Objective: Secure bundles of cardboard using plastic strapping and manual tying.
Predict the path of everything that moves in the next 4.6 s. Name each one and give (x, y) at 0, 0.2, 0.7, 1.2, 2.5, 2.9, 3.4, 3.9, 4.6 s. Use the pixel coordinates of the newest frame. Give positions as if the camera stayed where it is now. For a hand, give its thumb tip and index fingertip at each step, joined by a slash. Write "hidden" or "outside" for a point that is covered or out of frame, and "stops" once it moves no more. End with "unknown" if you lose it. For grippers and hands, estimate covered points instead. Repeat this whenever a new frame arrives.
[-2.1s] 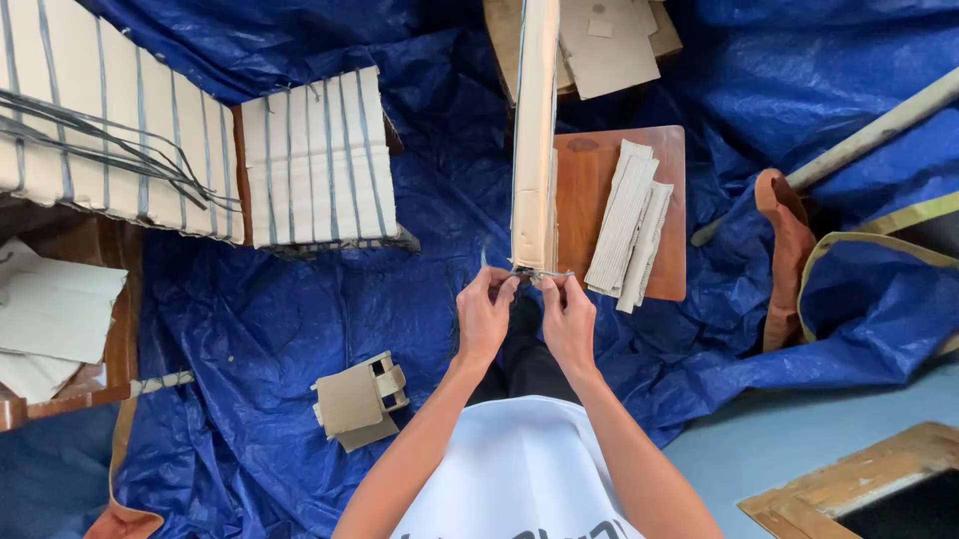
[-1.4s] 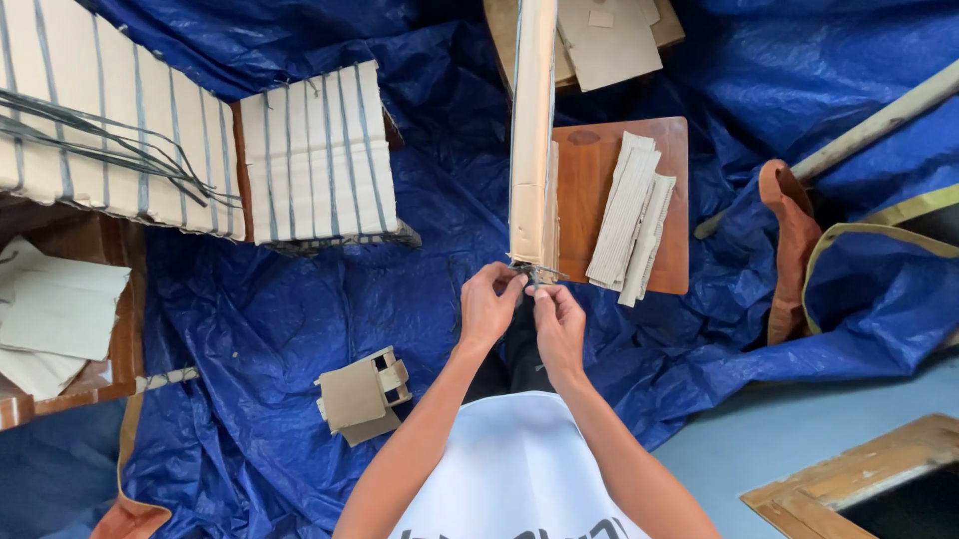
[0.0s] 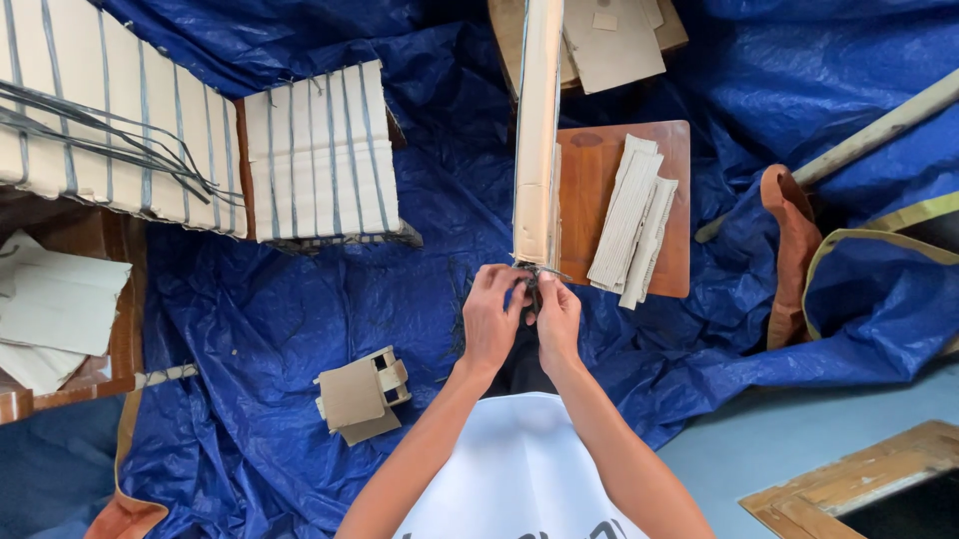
gray plastic strap: (532, 279) (533, 280) (534, 276) (535, 277) (507, 151) stops
left hand: (521, 285)/(522, 273) (524, 288)/(526, 277) (513, 276)/(508, 270) (505, 277)/(501, 272) (398, 367)/(388, 356) (335, 314)/(327, 307) (283, 241)/(277, 237) (237, 274)/(229, 269) (206, 245)/(199, 240)
right hand: (546, 273)/(527, 283) (546, 273)/(531, 280) (560, 277)/(554, 281) (575, 275)/(572, 281) (431, 297)/(424, 299) (333, 216)/(327, 221) (194, 155)/(189, 157) (41, 141)/(30, 114) outside

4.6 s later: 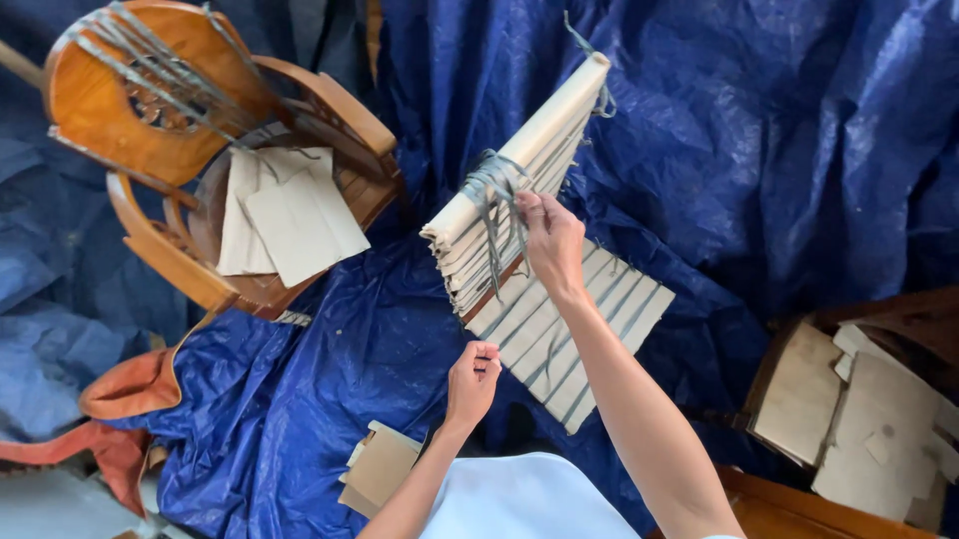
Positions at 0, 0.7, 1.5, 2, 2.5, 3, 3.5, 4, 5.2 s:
gray plastic strap: (509, 202) (526, 244) (564, 344) outside outside outside (813, 505) (749, 524) outside
left hand: (497, 360)/(494, 349) (490, 209)/(536, 207) (643, 396)/(644, 426) (681, 449)/(673, 476) (839, 535)/outside outside (801, 474)/(791, 471) (662, 472)/(659, 468) outside
right hand: (532, 195)/(523, 193) (552, 278)/(543, 279) (599, 472)/(589, 471) outside unknown

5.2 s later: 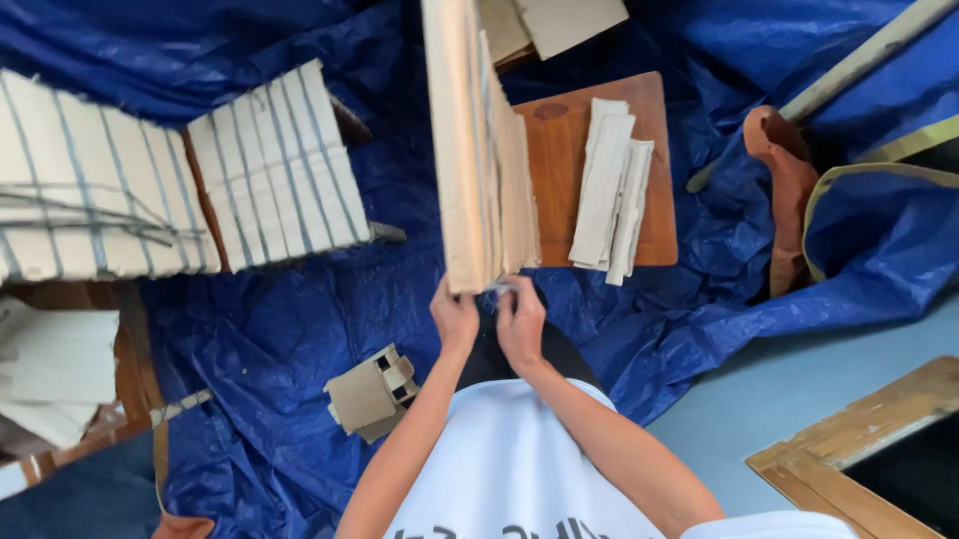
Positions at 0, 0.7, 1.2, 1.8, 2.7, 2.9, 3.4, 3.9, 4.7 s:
gray plastic strap: (496, 289) (487, 303) (466, 293) (464, 293) (495, 282) stops
left hand: (467, 277)/(463, 269) (472, 290)/(473, 292) (472, 300)/(475, 294) (469, 304)/(470, 303) (482, 272)/(479, 267) (479, 271)/(478, 270) (494, 268)/(493, 273) (476, 281)/(478, 282) (488, 261)/(477, 253)
right hand: (507, 291)/(507, 280) (501, 297)/(493, 283) (483, 292)/(475, 282) (479, 298)/(462, 279) (496, 284)/(488, 272) (492, 283)/(489, 276) (488, 287)/(491, 282) (490, 284)/(491, 279) (496, 284)/(496, 279)

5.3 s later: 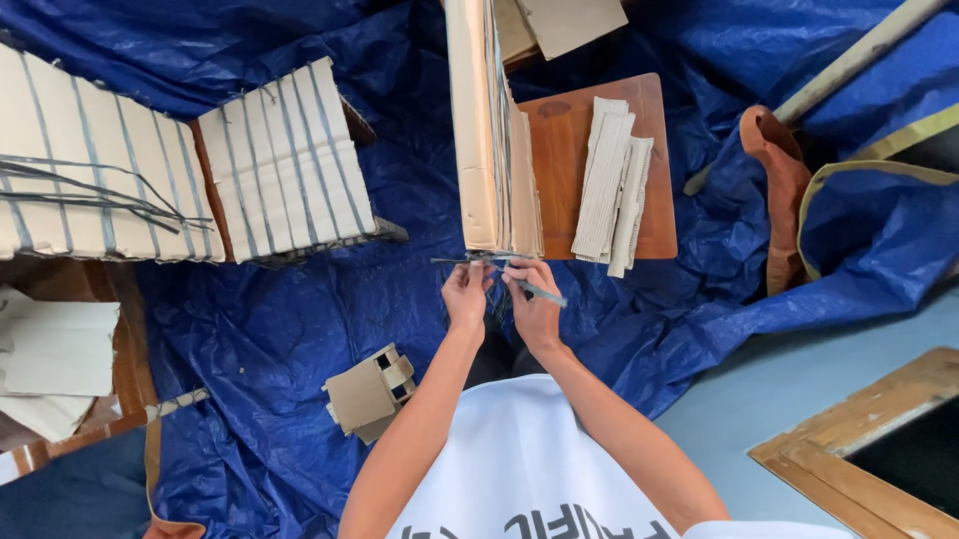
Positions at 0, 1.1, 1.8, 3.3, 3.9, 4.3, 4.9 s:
left hand: (477, 261)/(484, 264) (446, 239)/(455, 241) (500, 260)/(492, 264) (503, 262)/(506, 269) (497, 264)/(493, 263) (500, 268)/(496, 265) (491, 261)/(488, 262)
right hand: (507, 277)/(511, 273) (517, 262)/(527, 259) (522, 270)/(515, 276) (516, 267)/(512, 274) (515, 261)/(504, 263) (515, 261)/(503, 267) (524, 260)/(513, 266)

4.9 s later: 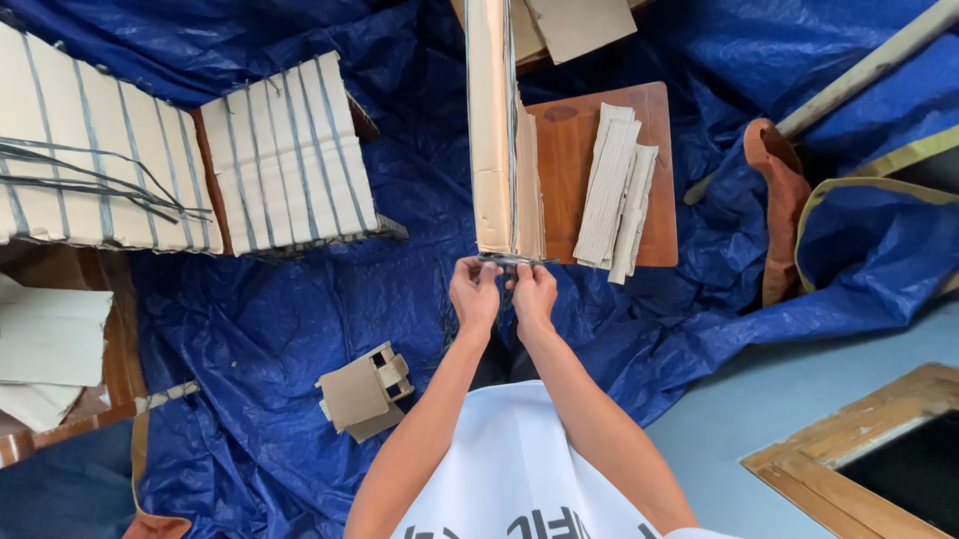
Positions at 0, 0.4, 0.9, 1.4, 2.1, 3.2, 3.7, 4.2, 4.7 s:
gray plastic strap: (506, 262) (504, 264) (472, 304) stops
gray plastic strap: hidden hidden hidden hidden hidden hidden outside outside (68, 256)
left hand: (492, 263)/(489, 264) (485, 257)/(482, 258) (455, 307)/(454, 304) (414, 418)/(416, 421) (446, 361)/(449, 360) (335, 365)/(339, 364) (244, 330)/(250, 325) (222, 331)/(229, 327) (50, 274)/(92, 237)
right hand: (524, 263)/(513, 269) (535, 261)/(525, 268) (570, 322)/(563, 329) (593, 357)/(592, 365) (547, 276)/(546, 286) (120, 221)/(120, 216) outside outside (243, 283)/(256, 293)

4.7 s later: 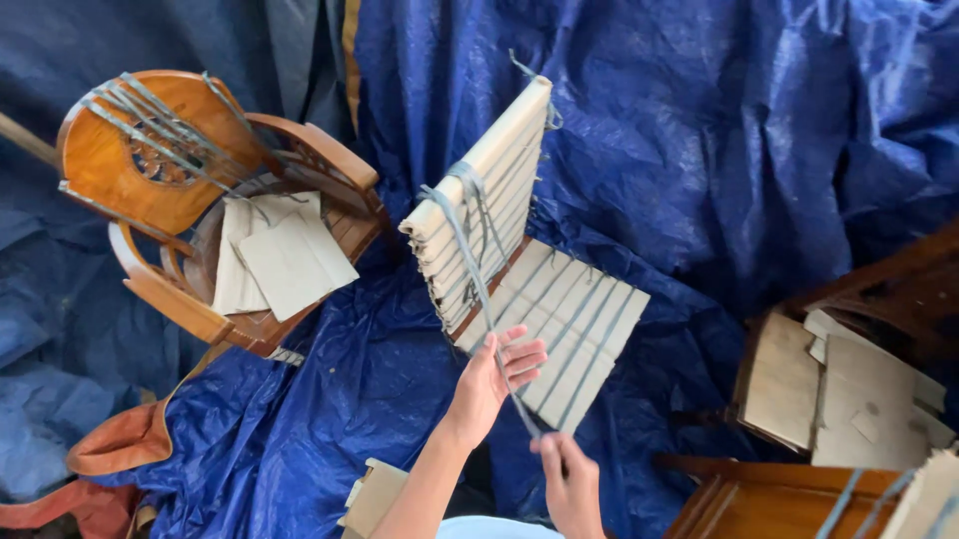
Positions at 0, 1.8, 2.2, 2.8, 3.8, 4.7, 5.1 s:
gray plastic strap: (487, 314) hidden hidden outside outside outside (749, 536)
left hand: (489, 336)/(523, 332) outside outside (492, 482)/(485, 489) outside (728, 524)/(729, 510) (718, 472)/(716, 469)

